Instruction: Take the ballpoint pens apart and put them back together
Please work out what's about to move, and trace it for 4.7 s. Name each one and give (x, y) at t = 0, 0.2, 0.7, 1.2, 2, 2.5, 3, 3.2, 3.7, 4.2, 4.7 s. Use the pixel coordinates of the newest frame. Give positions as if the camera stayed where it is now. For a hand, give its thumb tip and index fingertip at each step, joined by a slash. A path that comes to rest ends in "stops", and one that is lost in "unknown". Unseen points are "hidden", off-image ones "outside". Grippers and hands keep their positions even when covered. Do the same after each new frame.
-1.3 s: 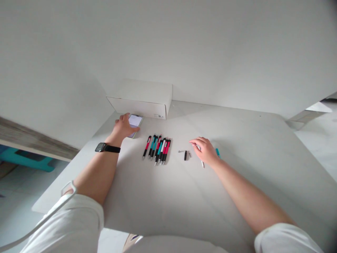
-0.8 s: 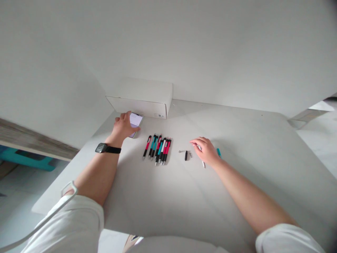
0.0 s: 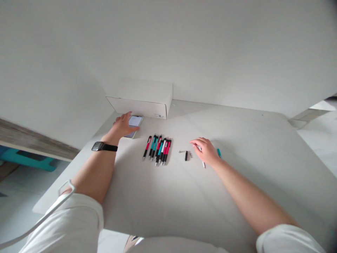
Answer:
silver pen tip: (182, 152) (182, 152) (182, 152) (182, 152) (182, 152) (182, 152) (181, 147) (182, 139) (186, 140) (190, 140) (192, 141)
black pen grip section: (186, 156) (186, 156) (186, 156) (186, 156) (186, 156) (186, 156) (186, 156) (186, 156) (185, 156) (195, 141) (199, 142)
left hand: (139, 128)/(131, 113) (140, 127)/(133, 113) (140, 130)/(137, 119) (141, 133)/(138, 122) (187, 137)/(190, 134) (179, 145)/(180, 143) (181, 149)/(183, 149) (185, 143)/(185, 142) (188, 141)/(187, 139) (191, 141)/(189, 140) (192, 140)/(190, 142)
right hand: (194, 145)/(190, 144) (195, 146)/(190, 144) (194, 145)/(190, 144) (194, 145)/(190, 144) (211, 135)/(206, 132) (212, 135)/(207, 133) (205, 141)/(201, 140) (200, 146)/(196, 145) (189, 155)/(186, 156) (198, 145)/(195, 142) (200, 144)/(196, 142)

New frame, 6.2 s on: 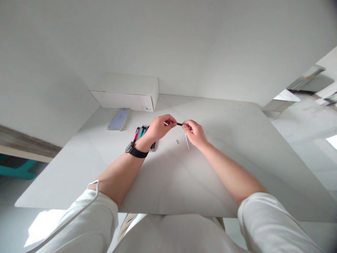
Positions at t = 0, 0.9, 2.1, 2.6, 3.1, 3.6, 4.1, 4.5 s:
black pen grip section: (180, 124) (178, 131) (177, 128) (176, 125) (173, 122) (172, 123) (173, 124) (178, 128)
small metal spring: (177, 142) (177, 142) (183, 126) hidden hidden hidden hidden hidden
white ink refill: (187, 143) (187, 143) (187, 143) (187, 143) (180, 142) (183, 121) (183, 123) (183, 125)
left hand: (176, 124)/(175, 124) (175, 133)/(175, 131) (175, 131)/(175, 130) (174, 129)/(175, 128) (171, 125)/(173, 124) (169, 125)/(171, 124) (170, 126)/(172, 125) (175, 130)/(178, 128)
right hand: (183, 127)/(182, 126) (181, 132)/(179, 131) (183, 125)/(184, 125) (186, 126)/(183, 125) (186, 136)/(184, 137) (194, 120)/(191, 121) (194, 121)/(190, 122) (188, 125)/(185, 124)

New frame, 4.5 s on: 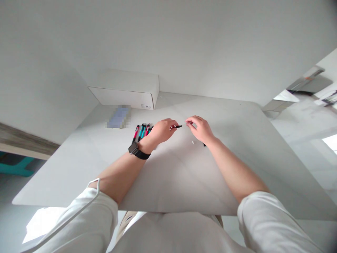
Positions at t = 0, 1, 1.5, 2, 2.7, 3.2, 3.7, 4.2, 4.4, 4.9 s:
black pen grip section: (179, 126) (175, 141) (173, 145) (173, 145) (173, 145) (173, 145) (173, 145) (176, 145) (176, 145) (170, 126)
white ink refill: (184, 124) (183, 141) (182, 145) (182, 145) (182, 145) (182, 145) (182, 145) (182, 145) (182, 145) (177, 125)
teal pen barrel: (204, 145) (203, 139) (185, 129) (179, 125) (181, 126) (181, 127) (183, 124) (191, 120) (189, 120) (191, 126)
small white pen clicker piece: (193, 142) (193, 142) (193, 142) (193, 142) (186, 124) (185, 126) hidden hidden hidden hidden
left hand: (175, 128)/(178, 127) (171, 142)/(173, 142) (183, 129)/(182, 127) (180, 125)/(178, 123) (181, 129)/(181, 128) (182, 129)/(182, 128) (182, 125)/(182, 123) (175, 145)/(175, 139) (175, 145)/(174, 143) (169, 128)/(169, 127)
right hand: (188, 124)/(185, 123) (202, 141)/(204, 138) (185, 131)/(185, 129) (191, 139)/(192, 138) (187, 125)/(188, 124) (185, 126)/(184, 125) (182, 128)/(183, 126) (190, 124)/(191, 122) (190, 125)/(190, 123) (193, 128)/(191, 126)

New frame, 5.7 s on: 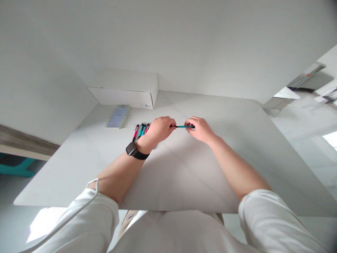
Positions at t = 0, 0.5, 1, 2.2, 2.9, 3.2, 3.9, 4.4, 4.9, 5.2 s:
black pen grip section: (174, 126) (175, 126) (175, 126) (175, 125) (175, 126) (175, 126) (177, 122) (186, 130) stops
teal pen barrel: (186, 126) (186, 126) (185, 126) (185, 125) (185, 125) (184, 125) (187, 117) (190, 118) stops
left hand: (175, 127)/(175, 127) (175, 125)/(176, 127) (176, 128)/(177, 125) (176, 127)/(175, 124) (177, 127)/(176, 125) (176, 128)/(175, 128) (178, 124)/(176, 125) (185, 127)/(178, 133) (175, 114)/(172, 124) (173, 111)/(171, 122)
right hand: (188, 128)/(186, 128) (187, 127)/(184, 127) (187, 126)/(184, 128) (187, 123)/(184, 125) (186, 123)/(184, 126) (186, 125)/(183, 126) (190, 116)/(190, 114) (190, 117)/(192, 109) stops

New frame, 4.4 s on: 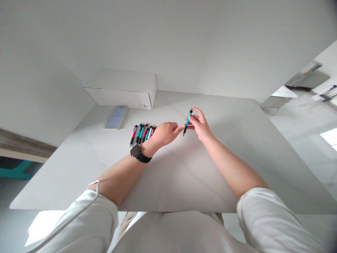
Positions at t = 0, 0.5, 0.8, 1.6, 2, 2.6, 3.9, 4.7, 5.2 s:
silver pen tip: (184, 135) (185, 137) (187, 135) (208, 132) (214, 140) (213, 140) hidden hidden hidden
black pen grip section: (185, 130) (186, 132) (187, 130) (207, 128) (213, 136) (212, 137) hidden hidden hidden
teal pen barrel: (189, 118) (188, 120) (189, 119) (206, 118) (210, 127) hidden (209, 125) stops
red pen barrel: hidden hidden hidden (155, 135) (155, 135) (155, 135) (180, 129) (183, 119) (183, 126)
black pen grip with ink refill: hidden hidden hidden (153, 144) (153, 144) (153, 144) hidden (171, 121) (175, 125)
left hand: (184, 127)/(177, 133) (174, 114)/(171, 124) (171, 111)/(169, 122) (164, 109)/(162, 116) (160, 113)/(158, 113) (156, 130)/(156, 123) (180, 131)/(181, 126) (174, 123)/(174, 121) (176, 126)/(176, 126)
right hand: (189, 117)/(191, 109) (188, 118)/(189, 111) (189, 117)/(190, 111) (204, 117)/(206, 108) (208, 128)/(208, 122) (202, 123)/(204, 118) (180, 131)/(181, 130) (192, 118)/(191, 118) (185, 126)/(185, 129)

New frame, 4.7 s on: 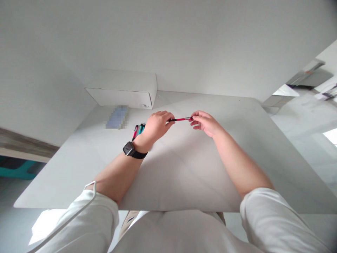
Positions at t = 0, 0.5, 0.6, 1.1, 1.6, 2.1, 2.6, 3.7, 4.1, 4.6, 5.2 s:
red pen barrel: (183, 119) (184, 125) (184, 124) (187, 125) (184, 126) (185, 125) (183, 126) (184, 126) (186, 125) (188, 117) (194, 128)
black pen grip with ink refill: (172, 120) (175, 125) (175, 124) (176, 124) (176, 124) (176, 124) (174, 125) (175, 126) (174, 127) stops
left hand: (175, 122)/(174, 121) (177, 125)/(177, 126) (176, 125)/(177, 125) (176, 125)/(176, 125) (176, 125)/(176, 125) (176, 125)/(176, 125) (175, 126)/(175, 126) (175, 127)/(177, 127) (176, 128)/(179, 126) (176, 126)/(179, 124) (173, 128)/(174, 128)
right hand: (192, 117)/(192, 118) (186, 126)/(185, 128) (186, 126)/(185, 126) (185, 127)/(185, 128) (186, 126)/(186, 129) (185, 127)/(185, 127) (185, 127)/(185, 128) (185, 128)/(185, 128) (185, 127)/(184, 125) (192, 114)/(193, 112) (192, 122)/(193, 122)

